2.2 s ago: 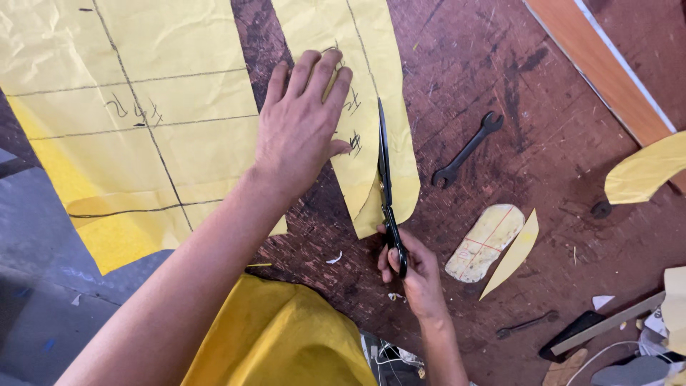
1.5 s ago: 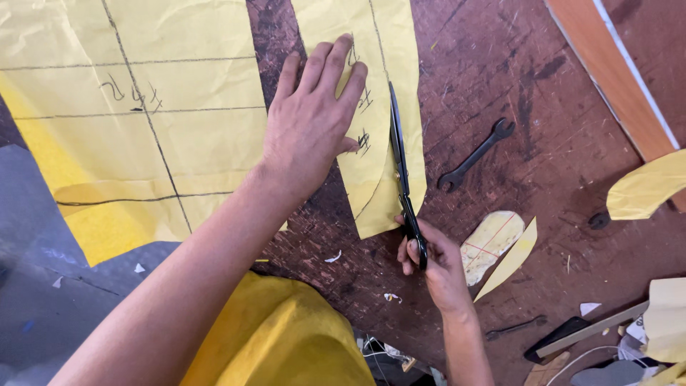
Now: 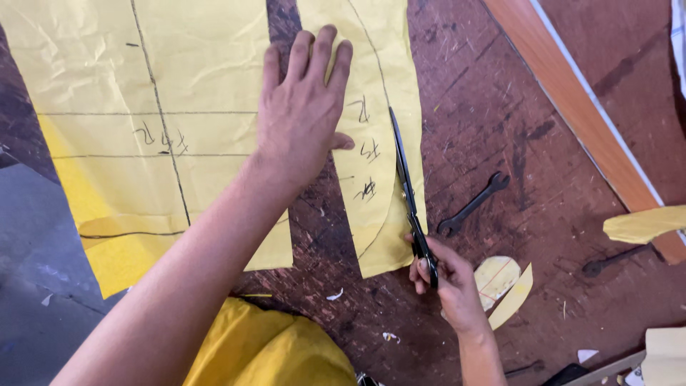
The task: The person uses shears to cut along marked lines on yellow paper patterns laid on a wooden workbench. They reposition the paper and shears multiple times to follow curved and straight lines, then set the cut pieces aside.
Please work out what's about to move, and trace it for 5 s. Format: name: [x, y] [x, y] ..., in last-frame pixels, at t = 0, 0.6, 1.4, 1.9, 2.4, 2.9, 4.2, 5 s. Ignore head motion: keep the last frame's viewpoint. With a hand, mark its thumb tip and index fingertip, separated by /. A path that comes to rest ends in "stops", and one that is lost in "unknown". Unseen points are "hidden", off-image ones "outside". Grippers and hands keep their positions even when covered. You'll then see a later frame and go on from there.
black tailor's shears: [413, 212] [411, 200] [410, 179] [409, 161] [418, 148] [425, 135] [424, 119] [429, 100]
left hand: [344, 151]/[340, 44] [342, 154]/[341, 46] [342, 152]/[342, 42] [342, 153]/[339, 44] [340, 154]/[337, 44] [344, 155]/[337, 45] [352, 130]/[337, 39] [351, 134]/[336, 37]
right hand: [418, 262]/[409, 240] [416, 249]/[406, 229] [417, 225]/[409, 206] [420, 213]/[411, 195] [432, 197]/[423, 180] [442, 187]/[431, 168] [447, 168]/[434, 150] [459, 152]/[444, 135]

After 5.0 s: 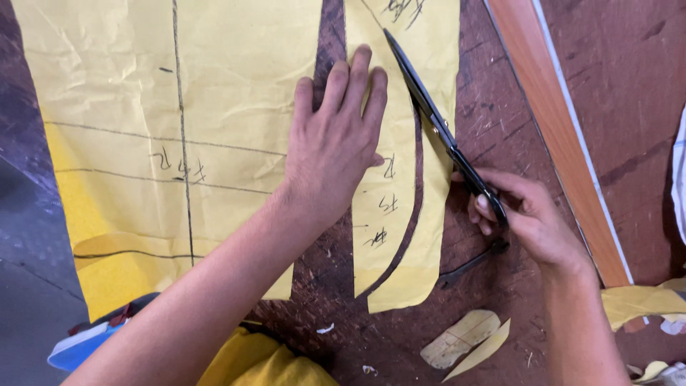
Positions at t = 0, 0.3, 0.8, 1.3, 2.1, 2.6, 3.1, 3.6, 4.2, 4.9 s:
black tailor's shears: [450, 145] [455, 142] [448, 126] [443, 107] [450, 98] [446, 95] [477, 58] outside [562, 303] outside
large leaf-shaped yellow pattern piece: [388, 155] [388, 150] [386, 142] [384, 141] [388, 151] [384, 153] [396, 148] [396, 140] [381, 166] [356, 193]
concave curved yellow pattern piece: [435, 166] [435, 166] [435, 166] [431, 135] [439, 144] [435, 152] [450, 142] [447, 134] [426, 178] [426, 178]
left hand: [368, 167]/[371, 70] [384, 125]/[384, 32] [354, 91]/outside [350, 99]/outside [352, 110]/outside [350, 115]/outside [357, 118]/outside [353, 108]/outside [335, 186]/[351, 142] [332, 196]/[381, 174]
right hand: [475, 203]/[460, 181] [481, 205]/[461, 177] [482, 196]/[467, 174] [484, 195]/[470, 168] [489, 194]/[474, 165] [484, 192]/[471, 162] [489, 178]/[472, 149] [468, 157]/[446, 133] [465, 322]/[470, 289] [489, 270]/[516, 248]

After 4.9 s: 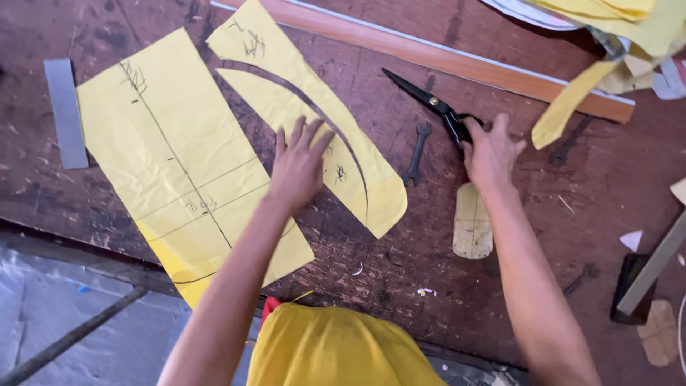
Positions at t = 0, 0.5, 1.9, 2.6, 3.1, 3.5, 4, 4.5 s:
black tailor's shears: [443, 108] [443, 86] stops
large leaf-shaped yellow pattern piece: [316, 145] [320, 155] [449, 37] [433, 99] stops
concave curved yellow pattern piece: [342, 120] [335, 147] [336, 74] [329, 134] [340, 176] [352, 172] [327, 173] [334, 167]
small black marking crayon: hidden [398, 178] hidden hidden hidden hidden [362, 221] [387, 226]
left hand: [317, 161]/[332, 130] [320, 155]/[328, 139] [328, 73]/[305, 8] [323, 151]/[301, 76] [306, 94]/[286, 43] [335, 127]/[310, 101] [315, 134]/[290, 86] [328, 153]/[311, 110]
right hand: [464, 144]/[465, 117] [390, 199]/[403, 175] [394, 134]/[392, 120] [344, 192]/[341, 167] [346, 240]/[349, 232] [355, 238]/[354, 219] [358, 240]/[360, 219] [378, 239]/[384, 223]

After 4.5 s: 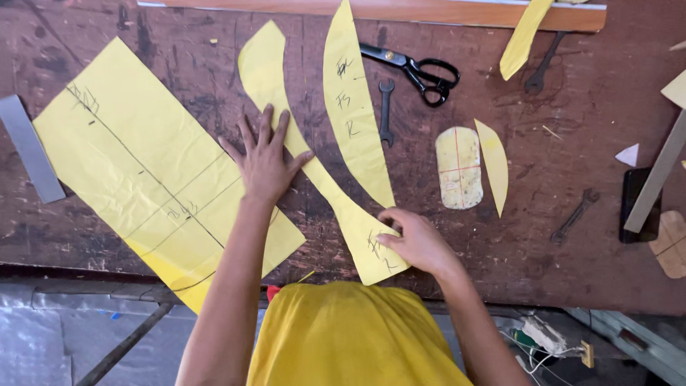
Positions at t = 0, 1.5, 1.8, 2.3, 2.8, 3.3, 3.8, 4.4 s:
large leaf-shaped yellow pattern piece: [352, 109] [346, 123] [345, 114] [348, 111] [337, 136] [339, 151] [348, 161] [348, 162]
small black marking crayon: [387, 222] hidden hidden [380, 165] [382, 174] [384, 182] [386, 190] [396, 186]
left hand: [311, 157]/[284, 116] [314, 152]/[294, 108] [322, 151]/[298, 103] [315, 152]/[291, 100] [341, 179]/[324, 139] [339, 186]/[319, 146] [340, 199]/[310, 145] [352, 197]/[334, 152]
right hand: [379, 238]/[384, 220] [368, 180]/[385, 151] [368, 183]/[378, 153] [369, 185]/[378, 157] [383, 172]/[383, 151] [384, 165]/[386, 161] [383, 199]/[364, 186] [393, 195]/[375, 184]

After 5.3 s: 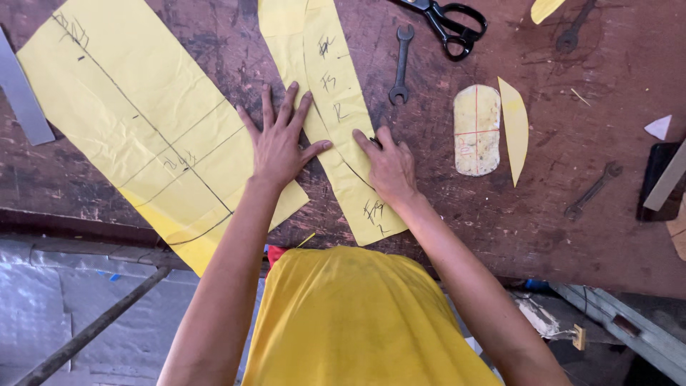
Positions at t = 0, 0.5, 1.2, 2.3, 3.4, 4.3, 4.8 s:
large leaf-shaped yellow pattern piece: [339, 96] [339, 102] [342, 109] [342, 109] [341, 119] [348, 109] [348, 107]
concave curved yellow pattern piece: [315, 131] [316, 133] [316, 141] [316, 135] [317, 147] [320, 136] [324, 134]
small black marking crayon: [375, 142] [379, 149] [389, 148] hidden hidden [414, 234] hidden
left hand: [331, 144]/[307, 92] [331, 148]/[310, 93] [333, 139]/[313, 90] [329, 139]/[312, 90] [327, 144]/[312, 99] [361, 191]/[358, 145] [363, 193]/[360, 146]
right hand: [375, 153]/[357, 131] [379, 157]/[359, 139] [376, 156]/[366, 141] [363, 163]/[366, 138] [388, 225]/[401, 202] [395, 240]/[405, 227] [399, 245]/[398, 232]

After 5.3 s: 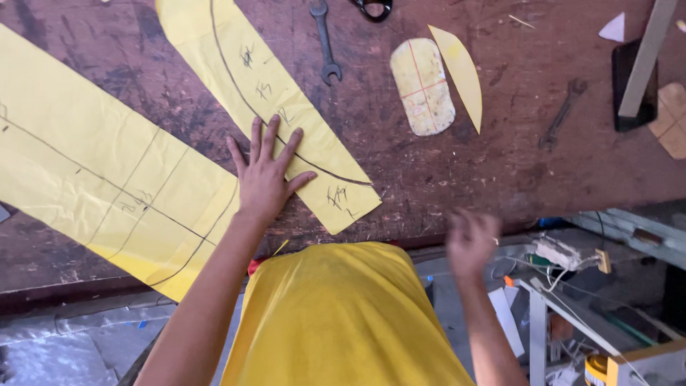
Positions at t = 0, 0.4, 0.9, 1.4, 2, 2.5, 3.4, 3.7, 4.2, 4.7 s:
large leaf-shaped yellow pattern piece: [273, 99] [268, 94] [262, 90] [261, 88] [275, 99] [273, 96] [275, 100] [275, 102] [315, 34] outside
concave curved yellow pattern piece: [255, 129] [247, 123] [246, 125] [247, 124] [253, 125] [256, 130] [258, 133] [240, 134] [270, 105] outside
tiny curled white paper scrap: [496, 241] [499, 219] [502, 190] [502, 190] [502, 190] [502, 190] [502, 190] [502, 190] hidden hidden
left hand: [317, 175]/[299, 127] [314, 173]/[296, 125] [287, 157]/[266, 119] [283, 160]/[268, 123] [270, 122]/[247, 82] [255, 119]/[221, 80] [272, 140]/[232, 93] [225, 124]/[215, 114] [288, 103]/[238, 29] outside
right hand: [448, 215]/[451, 207] [429, 202]/[426, 191] [356, 183]/[358, 160] [349, 186]/[350, 162] [355, 199]/[357, 172] [369, 180]/[375, 155] [301, 119]/[291, 85] [290, 112]/[292, 104] [300, 109]/[301, 92] [395, 65]/[401, 57]

